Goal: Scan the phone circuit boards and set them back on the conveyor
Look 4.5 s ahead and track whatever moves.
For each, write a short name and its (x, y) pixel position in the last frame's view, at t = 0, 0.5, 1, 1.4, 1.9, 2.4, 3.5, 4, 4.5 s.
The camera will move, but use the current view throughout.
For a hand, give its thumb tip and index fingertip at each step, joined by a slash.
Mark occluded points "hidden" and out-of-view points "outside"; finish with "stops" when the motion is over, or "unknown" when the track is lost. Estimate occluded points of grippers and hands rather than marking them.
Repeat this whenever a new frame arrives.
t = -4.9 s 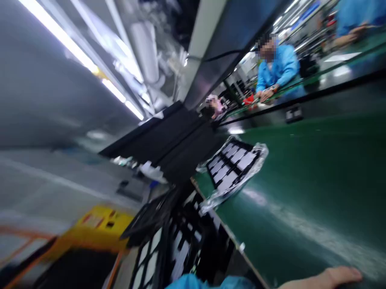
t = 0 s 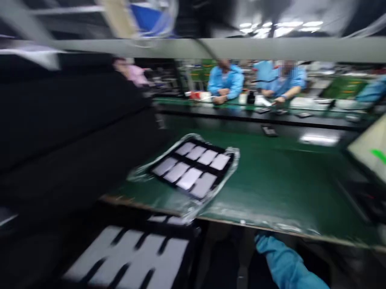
black handheld barcode scanner: hidden hidden (370, 237) (331, 243) (306, 213) (294, 205) (311, 202) (319, 206) (314, 185)
black open-backed phone: (269, 131) (272, 133) (278, 151) (276, 181) (275, 194) (276, 190) (279, 187) (284, 189) (279, 196)

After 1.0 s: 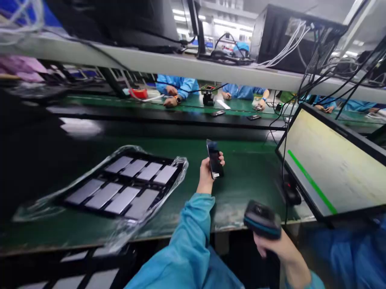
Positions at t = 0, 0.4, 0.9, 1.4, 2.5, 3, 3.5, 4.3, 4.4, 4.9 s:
black handheld barcode scanner: (263, 221) (235, 236) (227, 214) (221, 208) (221, 208) (224, 211) (232, 189) (229, 184) (228, 182) (228, 180)
black open-backed phone: (215, 159) (208, 189) (210, 201) (212, 196) (210, 195) (213, 196) (218, 199) (220, 204) stops
left hand: (211, 154)/(221, 151) (208, 183)/(214, 181) (210, 189)/(207, 178) (213, 182)/(211, 185) (204, 186)/(205, 188) (207, 187)/(206, 188) (222, 179)/(222, 180) (228, 183)/(224, 181) stops
right hand: (248, 235)/(250, 239) (227, 258)/(231, 257) (213, 227)/(218, 224) (216, 222)/(220, 219) (208, 224)/(214, 230) (210, 226)/(218, 234) (224, 203)/(229, 200) (225, 195)/(228, 192) stops

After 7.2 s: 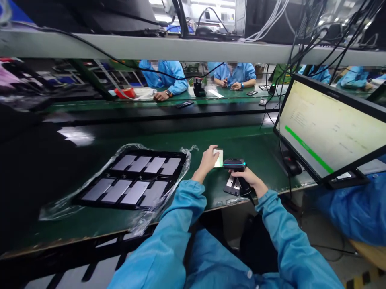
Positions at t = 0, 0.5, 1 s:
black handheld barcode scanner: (235, 166) (244, 164) (250, 160)
flat silver phone battery: (218, 158) (218, 162) (237, 179)
left hand: (217, 153)/(218, 147) (220, 157)/(220, 151) (237, 176)/(239, 169)
right hand: (232, 175)/(231, 171) (239, 169)/(237, 166) (245, 162)/(243, 160)

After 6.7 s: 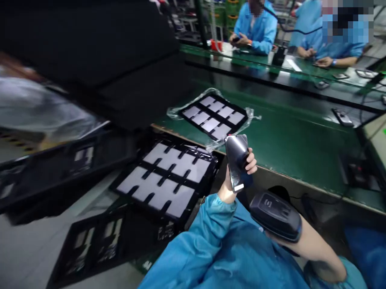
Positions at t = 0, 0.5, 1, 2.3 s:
black handheld barcode scanner: (276, 215) (316, 185) (303, 169) (313, 157)
black open-backed phone: (239, 162) (284, 154) (285, 153) (287, 150)
left hand: (241, 152)/(250, 150) (288, 143)/(282, 143) (290, 139)/(285, 141) (284, 137)/(282, 145)
right hand: (268, 234)/(267, 212) (304, 195)/(307, 186) (296, 177)/(297, 171) (299, 167)/(302, 169)

